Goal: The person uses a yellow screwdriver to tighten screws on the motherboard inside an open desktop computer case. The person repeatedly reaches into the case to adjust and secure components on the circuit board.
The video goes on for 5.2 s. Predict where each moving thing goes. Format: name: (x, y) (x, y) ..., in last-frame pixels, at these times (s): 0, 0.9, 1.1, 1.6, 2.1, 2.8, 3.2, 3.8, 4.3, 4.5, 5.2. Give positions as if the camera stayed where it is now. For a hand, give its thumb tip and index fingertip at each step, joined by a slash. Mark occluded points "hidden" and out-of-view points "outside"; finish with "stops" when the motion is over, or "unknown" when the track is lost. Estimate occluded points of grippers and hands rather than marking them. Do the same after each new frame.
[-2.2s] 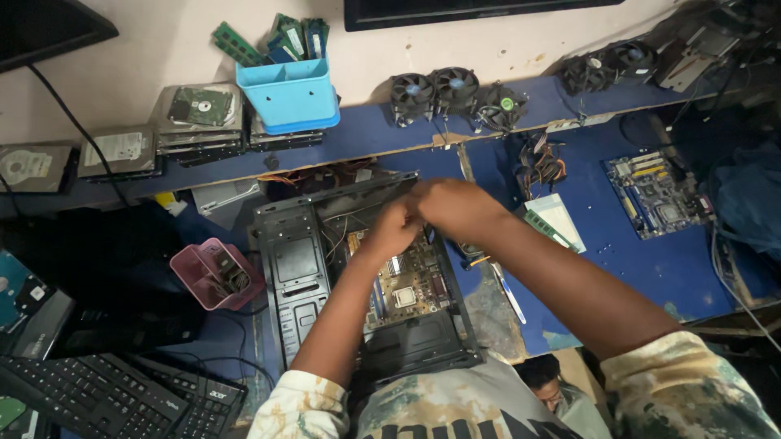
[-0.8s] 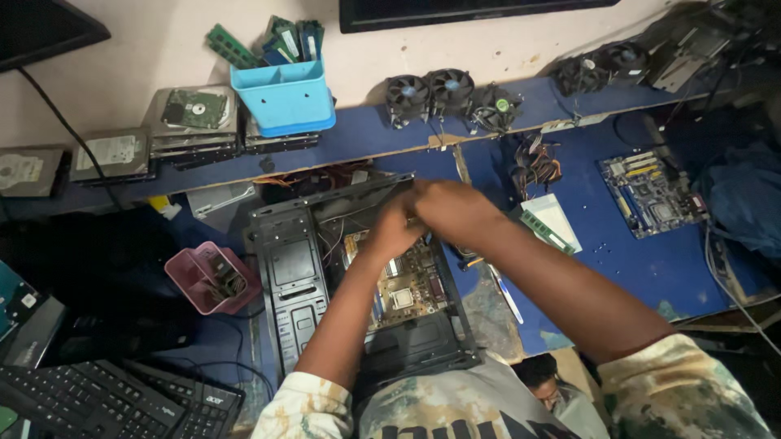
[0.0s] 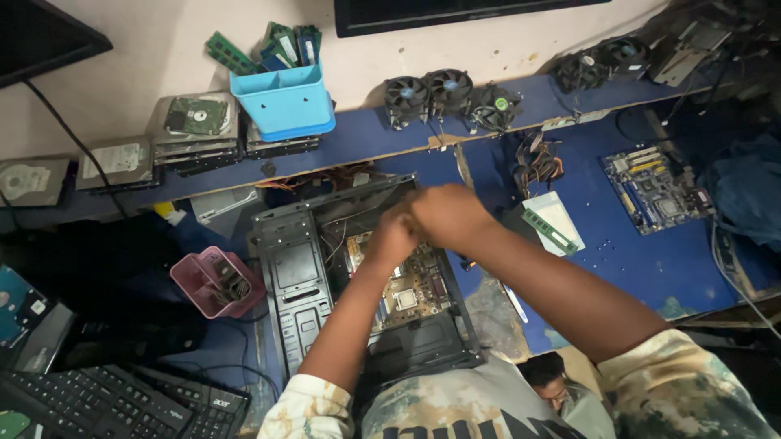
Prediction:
left hand: (420, 222)/(426, 202) (418, 224)/(420, 208) (414, 219)/(410, 198) (416, 220)/(417, 202) (418, 220)/(406, 205) (417, 227)/(419, 212) (413, 225)/(406, 214) (416, 230)/(412, 209) (417, 222)/(408, 201) (421, 233)/(420, 205) (413, 229)/(410, 208)
right hand: (417, 228)/(427, 217) (421, 220)/(413, 214) (413, 228)/(399, 215) (429, 219)/(417, 217) (414, 224)/(414, 213) (422, 218)/(418, 211) (408, 223)/(412, 206) (412, 223)/(406, 214) (416, 226)/(416, 216) (423, 227)/(417, 225) (411, 229)/(408, 224)

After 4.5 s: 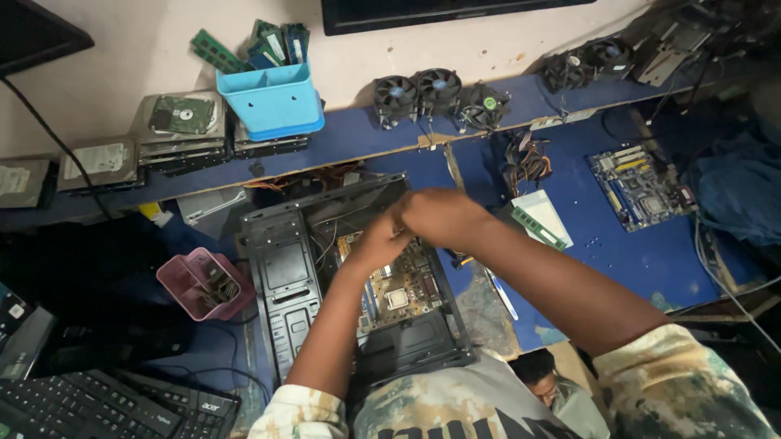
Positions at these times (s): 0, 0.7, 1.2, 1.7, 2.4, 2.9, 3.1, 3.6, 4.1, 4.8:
yellow screwdriver: (398, 227) hidden hidden (393, 226) (391, 226) (387, 220) (397, 233) (391, 219) (395, 202) (407, 200)
left hand: (415, 230)/(415, 202) (408, 226)/(404, 205) (409, 218)/(405, 201) (402, 227)/(404, 208) (402, 227)/(401, 208) (402, 216)/(398, 198) (408, 233)/(406, 204) (400, 221)/(393, 199) (379, 188)/(402, 165) (404, 189)/(400, 157)
right hand: (418, 224)/(412, 222) (406, 225)/(403, 221) (398, 224)/(401, 208) (404, 225)/(395, 221) (407, 224)/(399, 220) (402, 224)/(402, 215) (408, 225)/(402, 213) (394, 217)/(390, 200) (413, 217)/(386, 195) (436, 170)/(415, 145)

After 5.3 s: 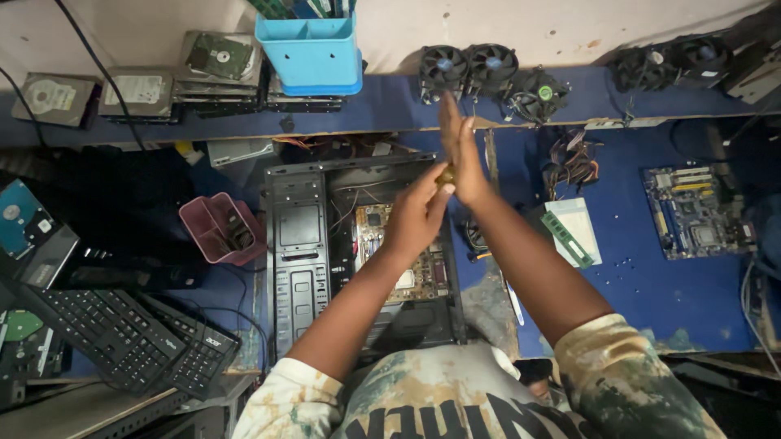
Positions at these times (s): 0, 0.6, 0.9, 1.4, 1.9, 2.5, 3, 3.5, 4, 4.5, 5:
yellow screwdriver: (445, 179) (435, 177) (429, 189) (432, 184) (428, 187) (434, 181) (435, 179) (433, 177) (436, 175) (436, 178) (430, 188)
left hand: (452, 188)/(446, 164) (445, 177)/(437, 161) (440, 194)/(440, 163) (440, 190)/(435, 174) (440, 196)/(438, 164) (442, 189)/(434, 178) (436, 188)/(440, 168) (436, 186)/(435, 164) (438, 180)/(437, 159) (433, 183)/(436, 167) (437, 189)/(442, 170)
right hand: (473, 122)/(447, 96) (428, 178)/(451, 175) (440, 190)/(439, 184) (434, 192)/(436, 172) (430, 193)/(420, 151) (427, 188)/(438, 160) (437, 183)/(433, 153) (433, 177)/(442, 168) (431, 181)/(443, 169) (424, 186)/(436, 169) (439, 182)/(435, 172)

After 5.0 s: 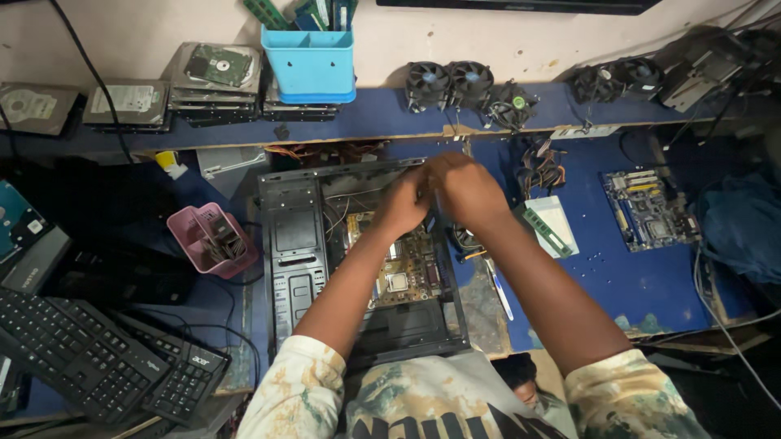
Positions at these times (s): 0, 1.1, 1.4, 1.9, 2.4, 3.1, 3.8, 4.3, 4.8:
yellow screwdriver: (426, 190) (429, 188) (431, 183) (435, 186) (432, 186) (313, 255) (337, 299) stops
left hand: (430, 192)/(434, 174) (428, 195)/(431, 175) (431, 193)/(434, 175) (430, 191)/(431, 182) (432, 192)/(433, 177) (325, 253)/(313, 249) (335, 292)/(324, 285) stops
right hand: (436, 182)/(432, 173) (429, 193)/(426, 168) (429, 190)/(437, 177) (425, 190)/(441, 175) (433, 192)/(427, 166) (415, 268)/(405, 246) (390, 258)/(388, 251) stops

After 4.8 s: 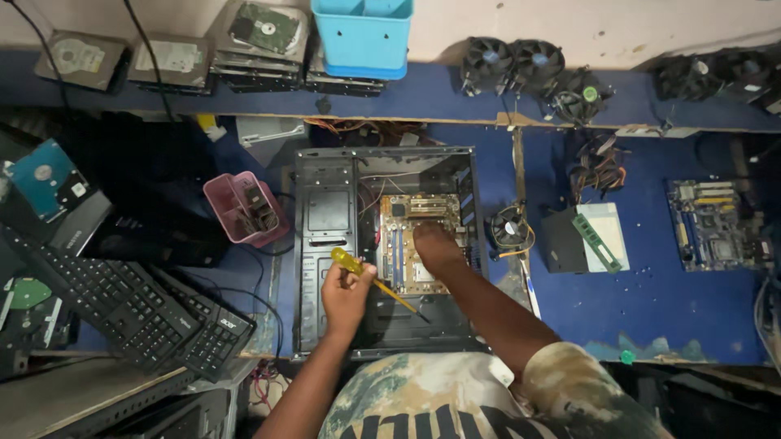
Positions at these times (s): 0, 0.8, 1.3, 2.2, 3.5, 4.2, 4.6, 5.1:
yellow screwdriver: (372, 279) (445, 174) (453, 166) (461, 166) (460, 166) (469, 170) (478, 178) (494, 182)
left hand: (370, 270)/(360, 262) (453, 168)/(442, 160) (469, 168)/(460, 163) (477, 171)/(467, 163) (476, 169)/(463, 163) (482, 176)/(478, 165) (486, 188)/(491, 171) (487, 194)/(491, 180)
right hand: (428, 244)/(423, 237) (451, 283)/(451, 281) (453, 282)/(454, 281) (452, 284)/(454, 280) (452, 281)/(454, 281) (453, 282)/(453, 280) (452, 281)/(454, 280) (487, 193)/(489, 163)

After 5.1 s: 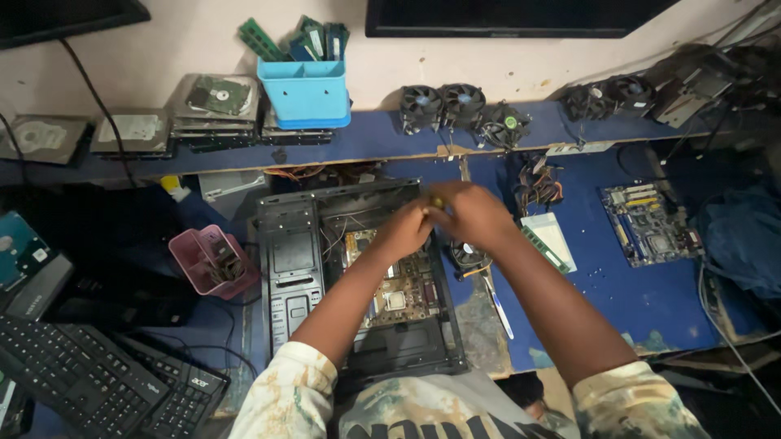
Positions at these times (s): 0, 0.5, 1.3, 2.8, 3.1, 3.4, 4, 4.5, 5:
yellow screwdriver: (436, 205) (432, 204) (431, 205) (428, 210) (426, 213) (426, 212) (416, 214) (416, 210) (418, 207)
left hand: (434, 218)/(436, 205) (430, 217)/(432, 201) (431, 217)/(433, 202) (430, 222)/(429, 202) (428, 216)/(433, 197) (429, 220)/(435, 200) (426, 220)/(422, 201) (424, 206)/(425, 192) (429, 214)/(425, 193)
right hand: (428, 214)/(425, 188) (425, 213)/(425, 192) (424, 214)/(424, 190) (427, 221)/(422, 200) (421, 216)/(436, 206) (437, 216)/(432, 203) (424, 212)/(414, 194) (416, 209)/(426, 201) (420, 210)/(428, 204)

